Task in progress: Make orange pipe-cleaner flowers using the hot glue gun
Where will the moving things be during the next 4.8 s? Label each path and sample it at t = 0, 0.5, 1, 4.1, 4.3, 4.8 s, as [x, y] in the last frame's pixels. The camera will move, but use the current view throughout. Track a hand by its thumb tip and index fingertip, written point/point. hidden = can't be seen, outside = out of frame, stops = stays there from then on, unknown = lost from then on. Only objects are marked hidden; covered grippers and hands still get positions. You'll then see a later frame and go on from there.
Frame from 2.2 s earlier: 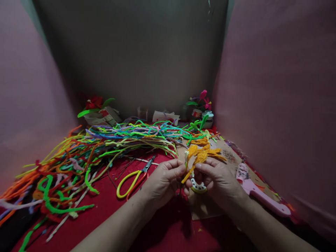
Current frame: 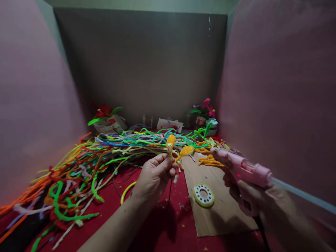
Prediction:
pink hot glue gun: [244, 173] [204, 166] [204, 165] [204, 174] [226, 186] [248, 193]
orange pipe-cleaner flower on wire stem: [171, 146] [160, 142] [162, 143] [161, 142] [161, 141] [164, 142]
orange pipe-cleaner petal: [186, 150] [174, 146] [175, 148] [173, 147] [174, 146] [178, 148]
left hand: [176, 158]/[174, 161] [166, 153]/[164, 156] [168, 154]/[165, 158] [166, 153]/[164, 157] [167, 153]/[165, 155] [170, 155]/[168, 157]
right hand: [234, 180]/[227, 170] [201, 178]/[195, 166] [202, 177]/[197, 178] [203, 184]/[200, 177] [231, 197]/[228, 180] [255, 202]/[253, 191]

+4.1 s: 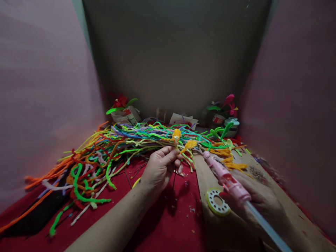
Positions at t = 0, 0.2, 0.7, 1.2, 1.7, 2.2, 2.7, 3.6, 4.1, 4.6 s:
pink hot glue gun: [227, 182] [251, 200] [276, 212] [292, 223] stops
orange pipe-cleaner flower on wire stem: [176, 138] [177, 137] [180, 138] [196, 151] [200, 154] [203, 156] [205, 161] [208, 164] [193, 148] [192, 148]
orange pipe-cleaner petal: [190, 145] [191, 144] [196, 147] [217, 163] [223, 161] [223, 160] [216, 161] [216, 160] [199, 145] [198, 147]
left hand: [181, 151]/[179, 155] [183, 151]/[180, 153] [186, 154]/[183, 156] [200, 169]/[203, 170] [202, 169]/[203, 172] [203, 173]/[202, 182] [205, 179]/[199, 184] [206, 180]/[205, 192] [194, 162]/[193, 170] [194, 162]/[192, 169]
right hand: [223, 193]/[219, 184] [256, 213]/[252, 192] [286, 224]/[282, 210] [207, 174]/[203, 175] [208, 171]/[206, 169] [204, 173]/[205, 173] [203, 176]/[200, 168] [206, 177]/[199, 181] [225, 172]/[220, 172] [244, 169]/[241, 172]

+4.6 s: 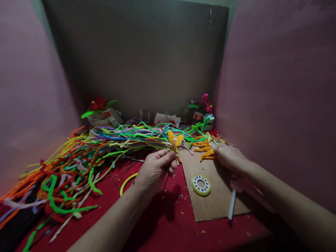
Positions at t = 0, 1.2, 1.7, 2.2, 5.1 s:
pink hot glue gun: [239, 185] [239, 185] [243, 184] [233, 154] [199, 152]
orange pipe-cleaner flower on wire stem: [175, 141] [179, 145] [175, 142] [161, 135] [162, 137]
orange pipe-cleaner petal: [215, 148] [197, 149] [189, 145] [175, 136] [174, 140]
left hand: [177, 153]/[176, 159] [182, 158]/[183, 166] [178, 154]/[177, 159] [164, 146]/[165, 151] [164, 147]/[164, 152]
right hand: [219, 155]/[218, 158] [237, 176]/[235, 160] [255, 195]/[248, 180] [229, 167]/[215, 159] [198, 162]/[189, 149]

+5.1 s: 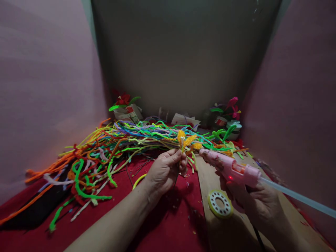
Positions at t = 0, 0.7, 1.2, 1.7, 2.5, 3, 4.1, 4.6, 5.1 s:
pink hot glue gun: [232, 170] [235, 172] [257, 194] [272, 210] [304, 228] stops
orange pipe-cleaner flower on wire stem: [183, 141] [183, 141] [183, 142] [183, 140] [195, 147] [198, 150] [202, 154] [205, 159] [210, 164]
orange pipe-cleaner petal: [196, 146] [197, 147] [196, 148] [198, 146] [215, 154] [238, 158] [213, 155] [220, 159] [224, 166]
left hand: [184, 152]/[183, 158] [185, 153]/[183, 158] [183, 151]/[183, 157] [183, 151]/[184, 158] [196, 163]/[197, 171] [199, 164]/[201, 171] [201, 170]/[201, 178] [207, 177]/[200, 180] [211, 181]/[210, 190]

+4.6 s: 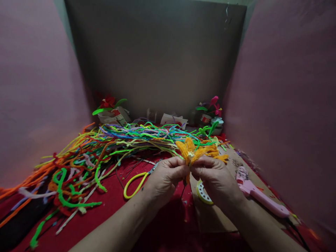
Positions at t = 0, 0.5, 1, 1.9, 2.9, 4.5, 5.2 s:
pink hot glue gun: [250, 188] [250, 188] [250, 188] [250, 188] hidden hidden [207, 163]
orange pipe-cleaner flower on wire stem: [189, 153] [194, 157] [195, 154] [178, 142] [188, 150] [164, 136] [169, 139]
orange pipe-cleaner petal: hidden hidden hidden hidden [202, 161] [178, 137] [179, 141]
left hand: [191, 169]/[186, 172] [195, 171]/[195, 179] [193, 167]/[190, 175] [179, 153]/[178, 159] [190, 164]/[195, 165] [167, 147]/[167, 150] [170, 150]/[170, 153]
right hand: [190, 169]/[194, 171] [193, 170]/[194, 170] [206, 153]/[202, 155] [222, 152]/[220, 156] [212, 160]/[207, 162] unknown

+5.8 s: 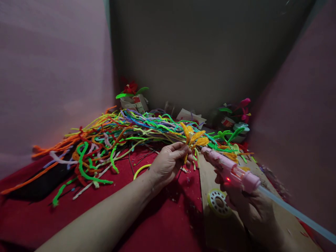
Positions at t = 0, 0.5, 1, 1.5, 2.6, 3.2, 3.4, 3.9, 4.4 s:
pink hot glue gun: [234, 173] [233, 173] [236, 174] hidden [270, 209] [302, 236] outside stops
orange pipe-cleaner flower on wire stem: [190, 137] [191, 137] [191, 137] [191, 137] [192, 135] [201, 141] [207, 146] [211, 150] [212, 153]
orange pipe-cleaner petal: [201, 141] [202, 142] [202, 141] [202, 141] [206, 141] [223, 149] [234, 157] [243, 162] [232, 158]
left hand: [191, 148]/[190, 152] [192, 148]/[190, 152] [191, 148]/[190, 152] [191, 148]/[190, 153] [192, 148]/[191, 152] [204, 158]/[202, 160] [209, 163]/[210, 165] [210, 164]/[210, 174] [210, 166]/[208, 177]
right hand: [226, 184]/[218, 163] [223, 179]/[212, 155] [224, 190]/[221, 165] unknown

